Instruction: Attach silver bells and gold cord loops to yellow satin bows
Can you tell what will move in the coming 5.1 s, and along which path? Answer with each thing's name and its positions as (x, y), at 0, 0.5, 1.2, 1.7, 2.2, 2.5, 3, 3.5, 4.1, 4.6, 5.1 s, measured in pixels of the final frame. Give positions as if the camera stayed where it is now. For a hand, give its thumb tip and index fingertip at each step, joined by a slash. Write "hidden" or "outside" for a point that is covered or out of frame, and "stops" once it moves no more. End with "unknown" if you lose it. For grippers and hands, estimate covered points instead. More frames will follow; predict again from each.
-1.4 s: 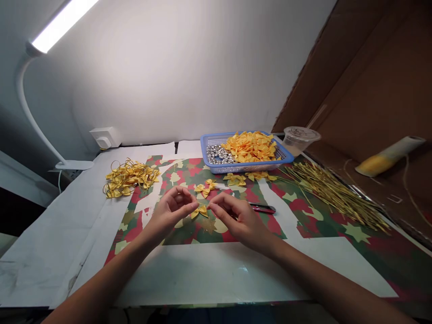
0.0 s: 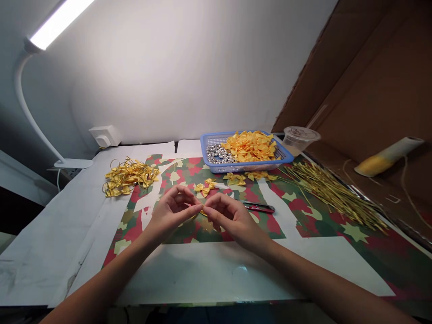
left hand: (202, 206)/(191, 201) (204, 206)/(203, 211) (200, 200)/(197, 207) (202, 206)/(193, 196) (198, 203)/(186, 196) (191, 202)/(193, 196) (194, 203)/(197, 210) (186, 197)/(190, 195) (198, 206)/(191, 194) (194, 205)/(184, 193) (192, 202)/(182, 195)

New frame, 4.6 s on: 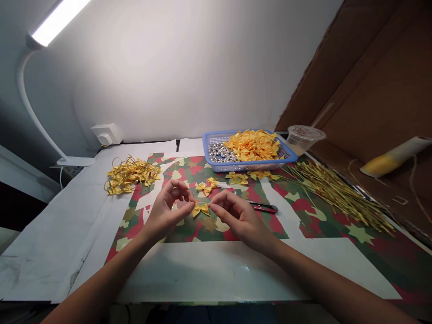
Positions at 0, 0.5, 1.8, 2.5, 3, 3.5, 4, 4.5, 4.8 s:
thin gold cord: (204, 204) (204, 205) (207, 212) stops
left hand: (196, 203)/(186, 192) (194, 201)/(184, 193) (202, 211)/(193, 205) stops
right hand: (211, 204)/(212, 210) (210, 207)/(214, 213) (212, 212)/(211, 216) stops

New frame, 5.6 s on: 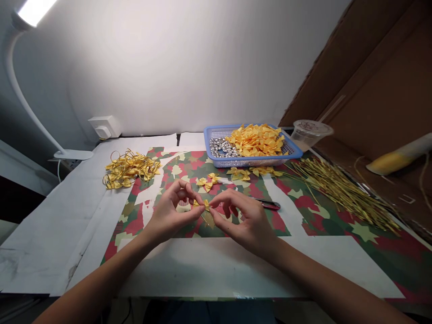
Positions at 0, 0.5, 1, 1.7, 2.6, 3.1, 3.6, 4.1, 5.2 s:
left hand: (203, 205)/(189, 198) (201, 201)/(187, 195) (195, 202)/(187, 201) (198, 210)/(196, 221) (197, 206)/(197, 210) (197, 207)/(200, 212) (204, 211)/(207, 212) (204, 209)/(202, 216) (201, 215)/(195, 217)
right hand: (213, 210)/(212, 210) (206, 211)/(205, 216) (206, 211)/(209, 217) (209, 208)/(211, 213) (211, 207)/(212, 213) (211, 207)/(210, 213) (207, 214)/(207, 222) (208, 216)/(205, 218) (209, 212)/(208, 218)

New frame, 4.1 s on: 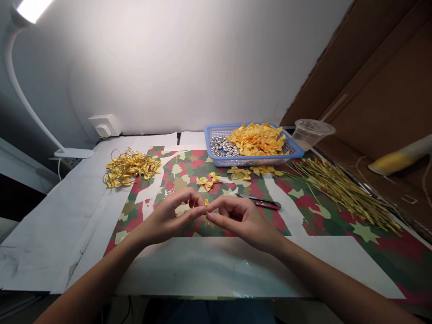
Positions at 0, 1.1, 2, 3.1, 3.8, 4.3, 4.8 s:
left hand: (204, 208)/(202, 215) (201, 214)/(196, 216) (198, 212)/(192, 217) (195, 213)/(190, 216) (198, 211)/(191, 216) (197, 213)/(192, 214) (198, 210)/(193, 214)
right hand: (208, 215)/(205, 218) (209, 211)/(208, 217) (209, 212)/(210, 218) (210, 211)/(211, 216) (211, 210)/(211, 214) (213, 207)/(214, 213) (214, 207)/(213, 212)

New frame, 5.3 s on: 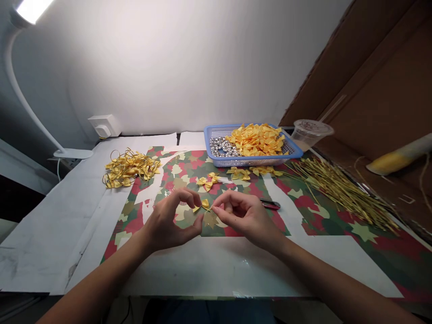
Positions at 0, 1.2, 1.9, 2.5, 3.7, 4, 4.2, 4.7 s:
thin gold cord: (208, 209) (210, 209) (212, 197) (209, 203) (224, 191) (231, 191) (229, 193) (224, 196)
left hand: (198, 214)/(194, 213) (207, 212)/(207, 215) (196, 200)/(192, 206) (186, 188)/(181, 193) (196, 204)/(193, 203) (196, 204)/(196, 207) (194, 206)/(195, 213) (196, 210)/(198, 219)
right hand: (214, 208)/(215, 213) (214, 207)/(215, 212) (218, 199)/(217, 205) (212, 203)/(214, 212) (232, 188)/(230, 179) (237, 180)/(239, 178) (237, 182)/(239, 179) (230, 194)/(234, 195)

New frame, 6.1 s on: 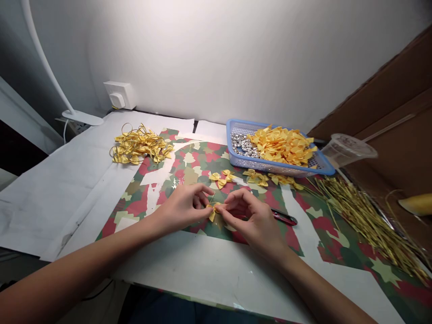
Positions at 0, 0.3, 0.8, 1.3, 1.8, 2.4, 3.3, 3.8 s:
yellow satin bow: (214, 212) (213, 211) (213, 212) (215, 212) (216, 212) (213, 206) (222, 207) (226, 205)
thin gold cord: (216, 208) (214, 209) (214, 209) (215, 212) (215, 213) (212, 198) (220, 197) (225, 201)
left hand: (214, 209)/(214, 199) (212, 212)/(213, 201) (212, 211)/(212, 201) (210, 211)/(214, 205) (210, 215)/(207, 210) (213, 208)/(203, 203) (217, 205)/(198, 201) (219, 203)/(196, 199)
right hand: (219, 208)/(227, 207) (219, 209)/(229, 210) (219, 210)/(229, 211) (224, 214)/(228, 219) (224, 216)/(228, 223) (218, 213)/(218, 211) (221, 208)/(226, 203) (235, 194)/(226, 203)

